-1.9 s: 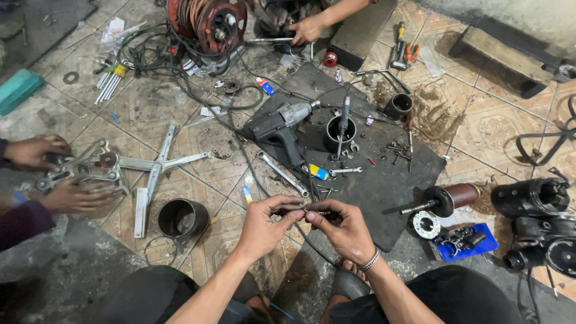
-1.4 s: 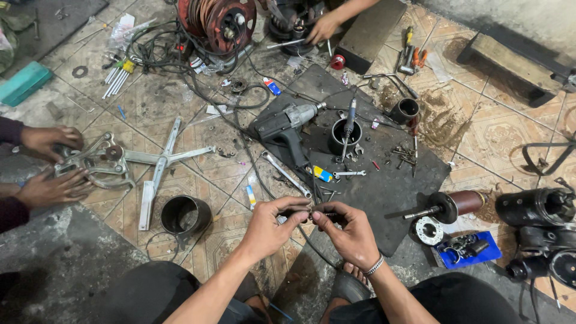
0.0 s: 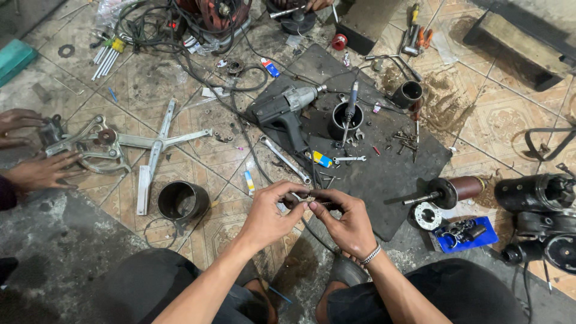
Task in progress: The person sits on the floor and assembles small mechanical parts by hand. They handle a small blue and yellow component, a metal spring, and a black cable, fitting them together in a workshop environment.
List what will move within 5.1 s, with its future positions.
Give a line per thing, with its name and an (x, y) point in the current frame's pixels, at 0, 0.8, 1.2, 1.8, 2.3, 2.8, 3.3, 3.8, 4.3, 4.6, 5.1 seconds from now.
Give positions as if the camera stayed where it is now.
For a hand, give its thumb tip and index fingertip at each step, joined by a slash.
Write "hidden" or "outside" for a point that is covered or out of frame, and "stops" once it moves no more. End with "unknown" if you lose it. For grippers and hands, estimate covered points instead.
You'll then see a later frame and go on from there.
small metal part with spring: (303, 199) (304, 199) (304, 200) (302, 202) (303, 202) (307, 199) (313, 194) (315, 193) (315, 196) stops
right hand: (311, 206)/(311, 193) (310, 205)/(311, 195) (308, 205)/(310, 198) (310, 207)/(311, 199) (310, 207)/(310, 202) (313, 204)/(311, 201) (320, 198)/(319, 191) (318, 200)/(317, 193) stops

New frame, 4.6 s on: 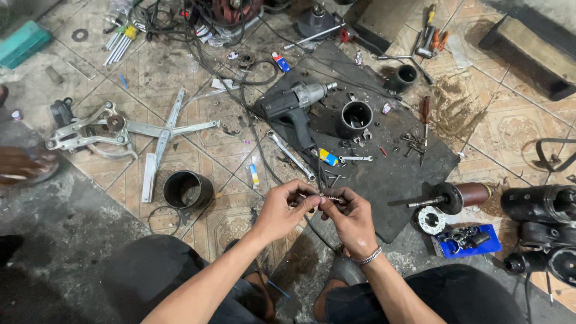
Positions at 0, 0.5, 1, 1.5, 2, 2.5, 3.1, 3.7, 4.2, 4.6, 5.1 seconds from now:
left hand: (319, 200)/(316, 196) (318, 200)/(315, 194) (317, 202)/(314, 196) (315, 201)/(312, 195) (313, 203)/(313, 191) (312, 197)/(314, 188) (309, 191)/(311, 189) (297, 178)/(303, 196) (308, 188)/(311, 206) (314, 194)/(311, 210) (312, 195)/(307, 205)
right hand: (321, 201)/(322, 196) (320, 201)/(320, 197) (320, 202)/(317, 199) (319, 201)/(319, 197) (327, 197)/(325, 189) (333, 194)/(327, 192) (329, 198)/(326, 186) (326, 196)/(320, 190) (324, 198)/(315, 191) (320, 201)/(312, 195) (318, 202)/(311, 195)

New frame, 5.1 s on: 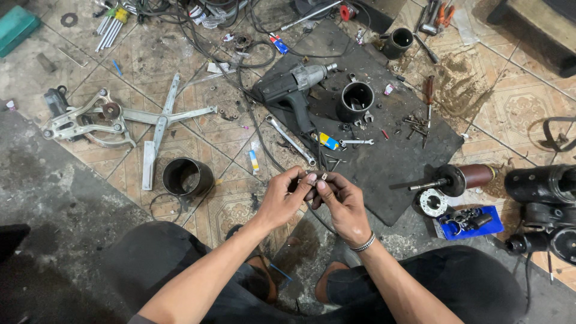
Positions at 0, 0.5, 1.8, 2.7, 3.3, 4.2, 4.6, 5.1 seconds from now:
left hand: (313, 178)/(308, 188) (313, 179)/(308, 191) (307, 172)/(308, 177) (295, 165)/(304, 161) (297, 177)/(310, 156) (312, 184)/(314, 176) stops
right hand: (320, 185)/(312, 178) (318, 185)/(311, 182) (325, 180)/(321, 177) (326, 186)/(320, 178) (331, 185)/(327, 175) (320, 187)/(322, 178) (319, 186)/(323, 176) (322, 183)/(326, 173)

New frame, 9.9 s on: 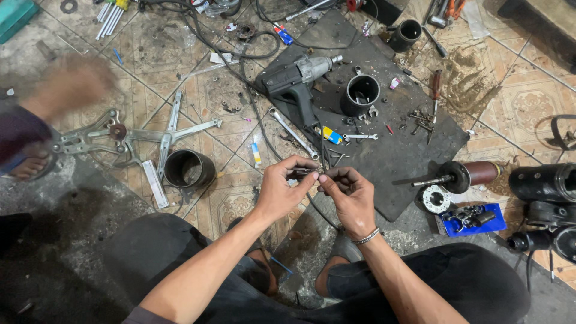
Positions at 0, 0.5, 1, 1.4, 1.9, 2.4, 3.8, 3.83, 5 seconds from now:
left hand: (316, 175)/(316, 167) (315, 177)/(317, 166) (320, 184)/(322, 173) (314, 183)/(315, 166) (321, 170)/(310, 173) (315, 168)/(310, 164) (318, 171)/(309, 179) stops
right hand: (323, 178)/(325, 175) (322, 180)/(325, 170) (321, 179)/(320, 170) (325, 178)/(328, 179) (325, 176)/(319, 176) (329, 176)/(323, 167) (319, 178)/(315, 174) stops

